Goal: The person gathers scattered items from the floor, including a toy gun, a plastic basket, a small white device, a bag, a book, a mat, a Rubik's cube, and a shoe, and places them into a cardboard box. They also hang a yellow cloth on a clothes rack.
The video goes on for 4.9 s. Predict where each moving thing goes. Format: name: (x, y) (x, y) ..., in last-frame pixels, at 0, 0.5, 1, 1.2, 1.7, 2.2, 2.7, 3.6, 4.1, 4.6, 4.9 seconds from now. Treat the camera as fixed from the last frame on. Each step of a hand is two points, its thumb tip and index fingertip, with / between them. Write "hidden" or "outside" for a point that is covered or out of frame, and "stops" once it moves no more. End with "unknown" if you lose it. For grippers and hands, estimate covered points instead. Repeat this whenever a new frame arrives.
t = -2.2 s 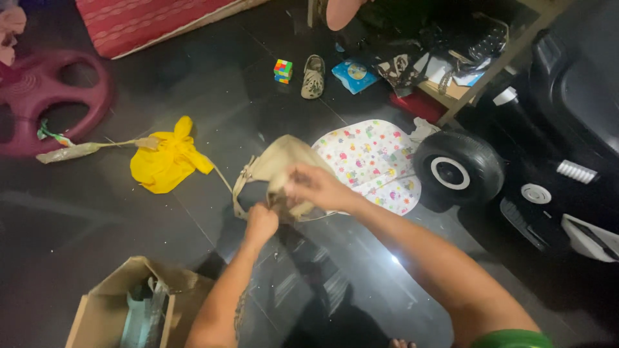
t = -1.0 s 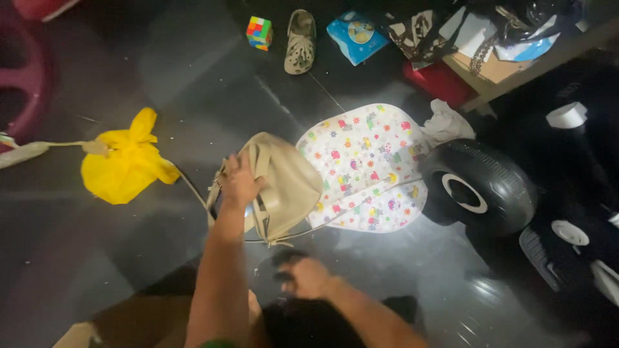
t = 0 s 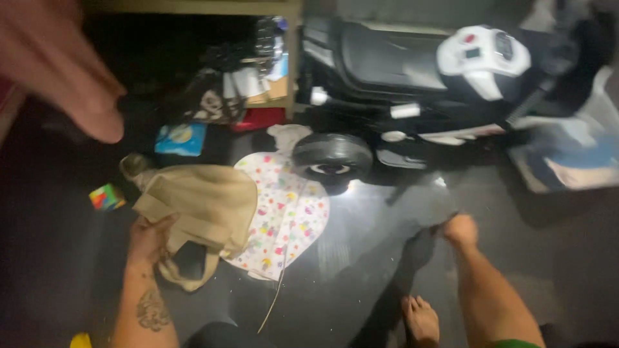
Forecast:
beige handbag: (201, 211) (234, 180) (175, 85) (177, 39) (200, 22) (153, 15) (155, 6) hidden hidden outside outside
pink garment: (58, 63) (58, 63) (58, 63) (58, 63) (58, 63) (58, 63) (58, 63) (58, 63) (58, 63) outside outside
left hand: (175, 215)/(169, 203) (202, 199)/(196, 183) (148, 131)/(142, 108) (141, 68)/(115, 50) outside outside (196, 24)/outside outside (95, 37)/(100, 35) outside outside
right hand: (435, 226)/(445, 222) (379, 208)/(377, 193) (240, 90)/(241, 81) (255, 60)/(253, 54) outside outside outside (198, 4)/(193, 14) (123, 49)/(126, 11) outside outside

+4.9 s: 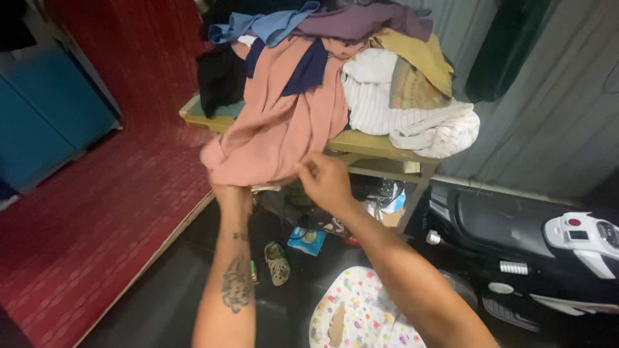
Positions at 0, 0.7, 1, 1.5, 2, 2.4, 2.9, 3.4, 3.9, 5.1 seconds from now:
pink garment: (280, 121) (271, 32) (272, 27) (274, 79) hidden hidden hidden hidden hidden hidden
blue picture book: (307, 240) (307, 240) (307, 240) (307, 240) (307, 240) (307, 240) (304, 237) (302, 245) (317, 276) (302, 293)
red-rimmed case: (363, 237) (363, 237) (363, 237) (363, 237) (363, 237) (363, 237) (363, 237) (363, 237) (363, 237) (335, 201)
left hand: (230, 149)/(231, 134) (244, 101)/(191, 63) (248, 104)/(220, 78) (230, 191)/(218, 184) (246, 261)/(241, 257) (260, 281)/(248, 266) (263, 268)/(250, 256) (299, 259)/(286, 254) (317, 286)/(309, 285) (296, 303)/(288, 299)
right hand: (292, 166)/(299, 153) outside (281, 18)/outside (249, 171)/(245, 158) (269, 245)/(266, 238) (311, 265)/(311, 260) (313, 248)/(320, 254) (328, 267)/(330, 267) (370, 262)/(367, 260) (359, 193)/(359, 192)

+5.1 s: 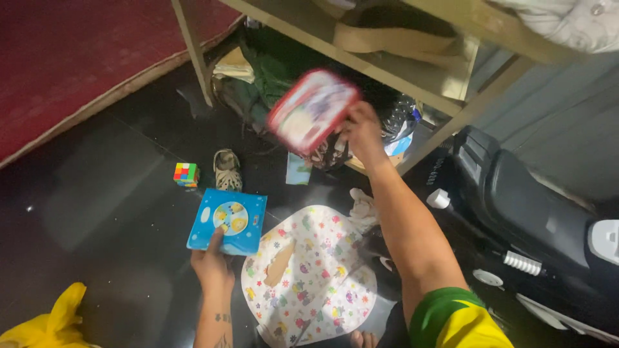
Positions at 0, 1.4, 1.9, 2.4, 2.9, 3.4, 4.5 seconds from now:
blue picture book: (228, 221) (215, 232) (205, 237) (206, 238) (205, 240) (209, 243) (214, 245)
red-rimmed case: (314, 111) (353, 107) stops
small picture card: (299, 168) (291, 166) (293, 170) (295, 167) (297, 169) (298, 170) (233, 217)
left hand: (222, 230)/(214, 223) (215, 249)/(209, 244) (212, 253)/(206, 246) (211, 254)/(205, 248) (211, 258)/(205, 251) (212, 259)/(205, 253) (219, 248)/(215, 239)
right hand: (352, 109)/(352, 108) (300, 192)/(295, 186) (301, 193)/(298, 188) (306, 191)/(318, 176) (314, 189)/(319, 180) (313, 196)/(318, 184) (287, 214)/(278, 213)

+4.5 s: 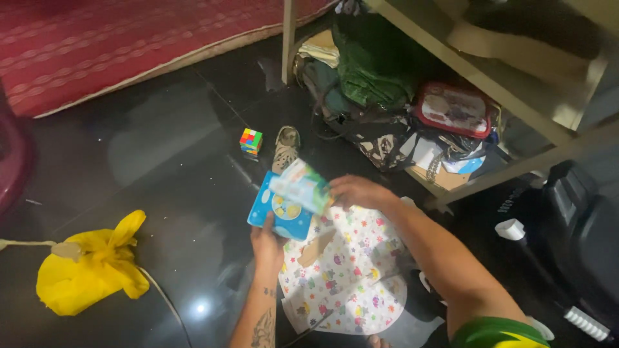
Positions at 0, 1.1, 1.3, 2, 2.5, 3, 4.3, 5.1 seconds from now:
blue picture book: (280, 208) (450, 115) (453, 113) stops
small picture card: (303, 187) (441, 104) (451, 103) (462, 101) stops
white patterned mat: (343, 271) (343, 271) (341, 264) (329, 257) (270, 202) (276, 189) (207, 193) (204, 182)
left hand: (271, 214)/(268, 205) (304, 207)/(302, 208) (301, 222)/(295, 220) (278, 237)/(272, 239) (236, 190)/(235, 181) (209, 218)/(217, 200) (209, 208)/(208, 191) (177, 206)/(169, 196)
right hand: (339, 202)/(330, 198) (458, 114)/(463, 113) (449, 123)/(448, 126) (365, 233)/(367, 225) (304, 213)/(306, 207) (265, 185)/(250, 178) (241, 177)/(234, 172) (264, 182)/(253, 181)

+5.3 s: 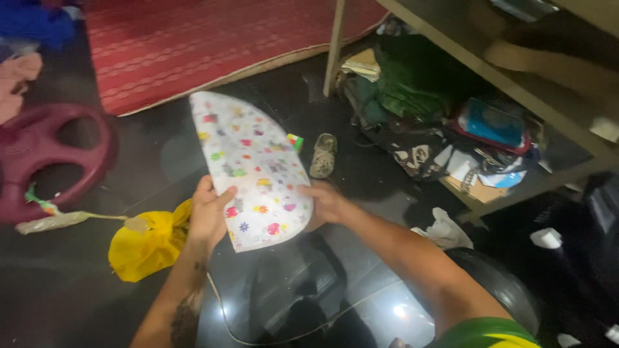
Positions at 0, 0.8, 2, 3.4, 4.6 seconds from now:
white patterned mat: (253, 174) (404, 98) (438, 76) (423, 71) (423, 71)
Rubik's cube: (295, 143) (295, 143) (295, 143) (258, 191) outside
small beige clog shoe: (323, 156) (323, 156) (323, 156) (323, 156) outside
left hand: (234, 189)/(227, 179) (308, 196)/(307, 189) (310, 147)/(308, 142) (258, 182)/(249, 179) outside
right hand: (299, 188)/(288, 185) (413, 136)/(418, 121) (426, 84)/(407, 87) (275, 189)/(266, 179) outside

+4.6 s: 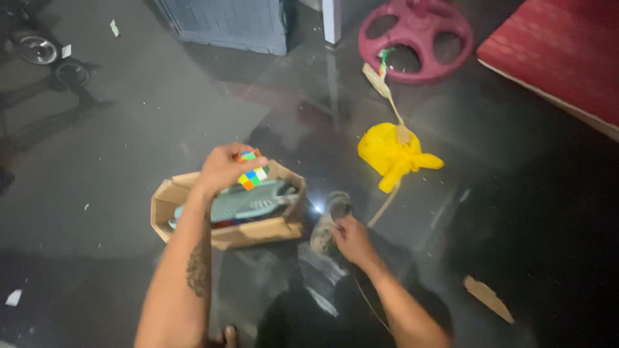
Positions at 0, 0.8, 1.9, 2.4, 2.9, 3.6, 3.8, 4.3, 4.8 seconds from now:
Rubik's cube: (251, 170) (235, 222) (256, 203) (232, 214) (202, 229) hidden hidden hidden hidden
small beige clog shoe: (329, 224) (314, 249) (311, 256) (311, 256) (311, 256) (311, 256) (311, 256) hidden hidden
yellow cloth tied on a cord: (395, 153) (395, 153) (395, 153) (395, 153) (395, 153) (399, 154) (418, 193) outside hidden
teal plastic basket: (237, 205) (237, 205) (235, 187) (229, 201) (229, 201) (229, 201) (229, 201) (229, 201) hidden
left hand: (264, 161)/(254, 156) (250, 225)/(254, 210) (261, 193)/(262, 193) (245, 217)/(245, 218) (305, 232)/(297, 223) (340, 215)/(339, 204) (371, 200)/(368, 187) unknown
right hand: (334, 231)/(337, 226) (318, 247)/(318, 241) (294, 205)/(303, 191) (315, 220)/(318, 217) (367, 230)/(374, 234) (444, 211)/(444, 214) (529, 176)/(525, 180) unknown

